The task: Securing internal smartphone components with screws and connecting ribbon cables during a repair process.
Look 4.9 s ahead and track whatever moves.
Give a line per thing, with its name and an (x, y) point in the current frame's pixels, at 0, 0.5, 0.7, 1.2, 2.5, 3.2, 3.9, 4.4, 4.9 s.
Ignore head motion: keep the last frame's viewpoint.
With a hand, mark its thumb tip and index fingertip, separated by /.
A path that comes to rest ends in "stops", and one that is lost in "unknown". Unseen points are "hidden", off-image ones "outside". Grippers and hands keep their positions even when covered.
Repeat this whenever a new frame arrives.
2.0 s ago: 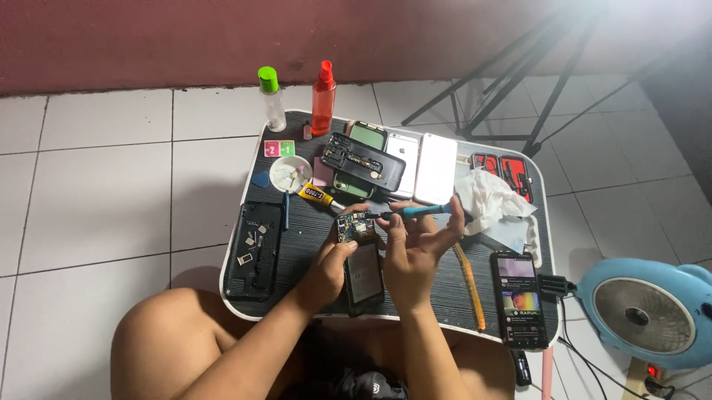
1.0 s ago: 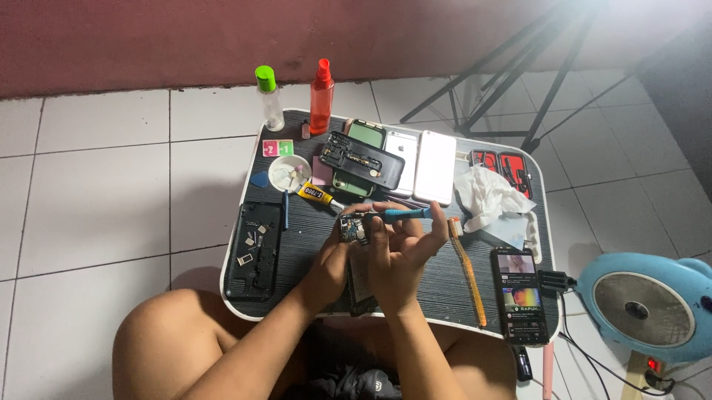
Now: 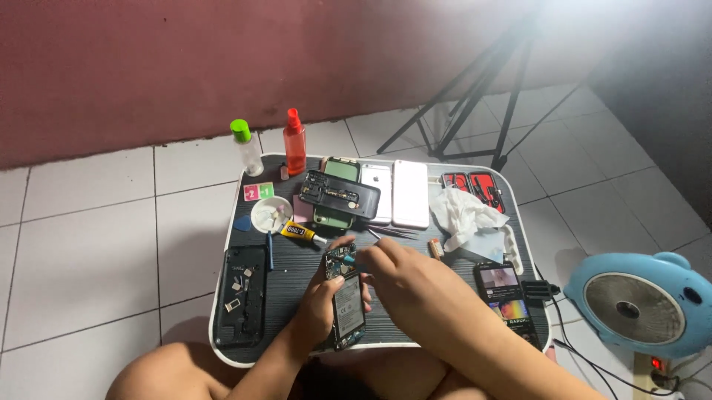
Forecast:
left hand: (340, 283)/(354, 237) (334, 285)/(345, 240) (320, 262)/(341, 234) (311, 258)/(347, 237) (316, 251)/(351, 231) (316, 247)/(353, 230) (322, 253)/(360, 235) stops
right hand: (372, 284)/(368, 269) (362, 276)/(382, 280) (359, 271)/(381, 273) (375, 273)/(369, 262) (379, 263)/(377, 259) (356, 263)/(391, 265) (369, 281)/(358, 268) (367, 279)/(364, 268) (366, 280)/(357, 265)

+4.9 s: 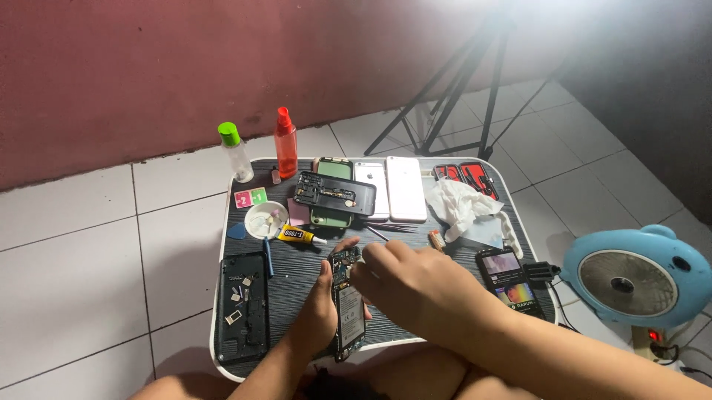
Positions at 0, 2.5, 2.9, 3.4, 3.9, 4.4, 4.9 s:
opened smartphone with exposed battery: (348, 303) (345, 326) (369, 320) (363, 304) (368, 308) (355, 298) (352, 295)
light blue screwdriver: hidden outside (452, 328) (443, 203) (403, 194) (413, 187) (382, 236)
left hand: (323, 263)/(361, 240) (309, 288)/(343, 254) (335, 280)/(364, 251) (326, 261)/(357, 243) (331, 257)/(366, 248) (318, 252)/(359, 237) (321, 258)/(351, 241)
right hand: (371, 285)/(360, 271) outside (456, 352)/(457, 326) (434, 207)/(427, 192) (387, 207)/(421, 178) (394, 200)/(436, 169) (362, 254)/(407, 221)

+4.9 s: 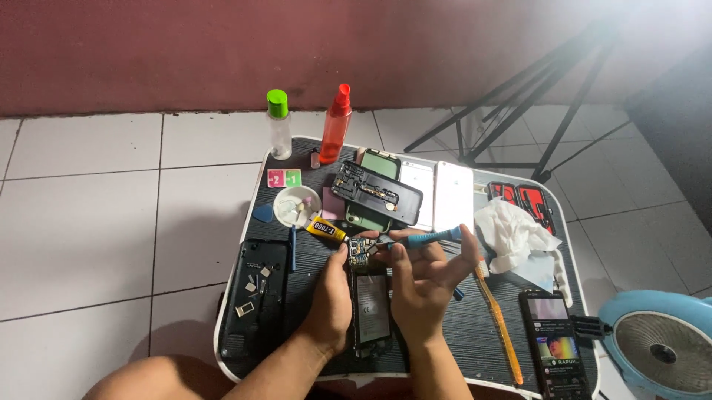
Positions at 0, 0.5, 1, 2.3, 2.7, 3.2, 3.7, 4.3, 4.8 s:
light blue screwdriver: (422, 239) (420, 239) (427, 259) (429, 285) (428, 289) (420, 285) (413, 285) (429, 288) (432, 285)
left hand: (343, 248)/(379, 236) (344, 248)/(380, 237) (346, 240)/(378, 226) (362, 243)/(389, 228) (363, 245)/(390, 231) (361, 243)/(392, 231) (360, 243)/(392, 232) (363, 247)/(394, 235) (367, 246)/(400, 236)
right hand: (393, 254)/(458, 228) (389, 253)/(453, 228) (417, 268)/(471, 252) (432, 294)/(451, 303) (432, 301)/(447, 298) (430, 292)/(454, 320) (429, 295)/(456, 328) (433, 311)/(441, 280) (434, 309)/(444, 276)

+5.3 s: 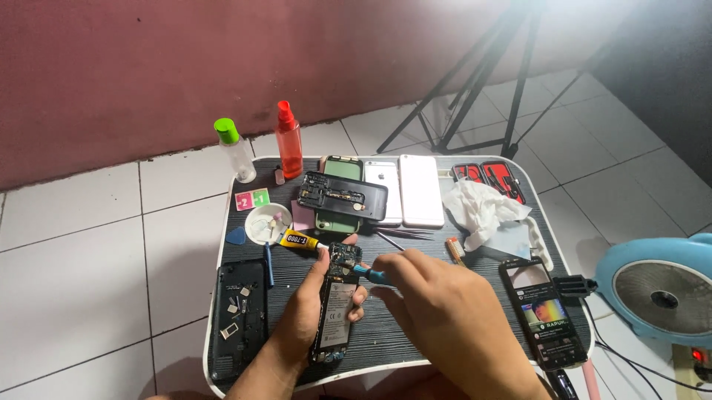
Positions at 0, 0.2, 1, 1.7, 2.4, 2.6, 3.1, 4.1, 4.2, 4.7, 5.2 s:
light blue screwdriver: (375, 277) (376, 269) (427, 197) (401, 184) (387, 251) (381, 254) (381, 251) (369, 291) (377, 290) (376, 294) (372, 294)
left hand: (320, 249)/(358, 233) (320, 250)/(354, 233) (310, 250)/(343, 229) (310, 252)/(342, 231) (305, 250)/(344, 231) (306, 250)/(345, 233) (307, 248)/(346, 229) (320, 255)/(351, 234) stops
right hand: (380, 294)/(383, 266) (374, 276)/(401, 284) (419, 204)/(417, 192) (383, 195)/(420, 160) (359, 270)/(409, 230) (355, 272)/(405, 235) (356, 269)/(405, 232) (383, 291)/(384, 259) (379, 298)/(387, 250) (375, 306)/(377, 259) (379, 308)/(369, 263)

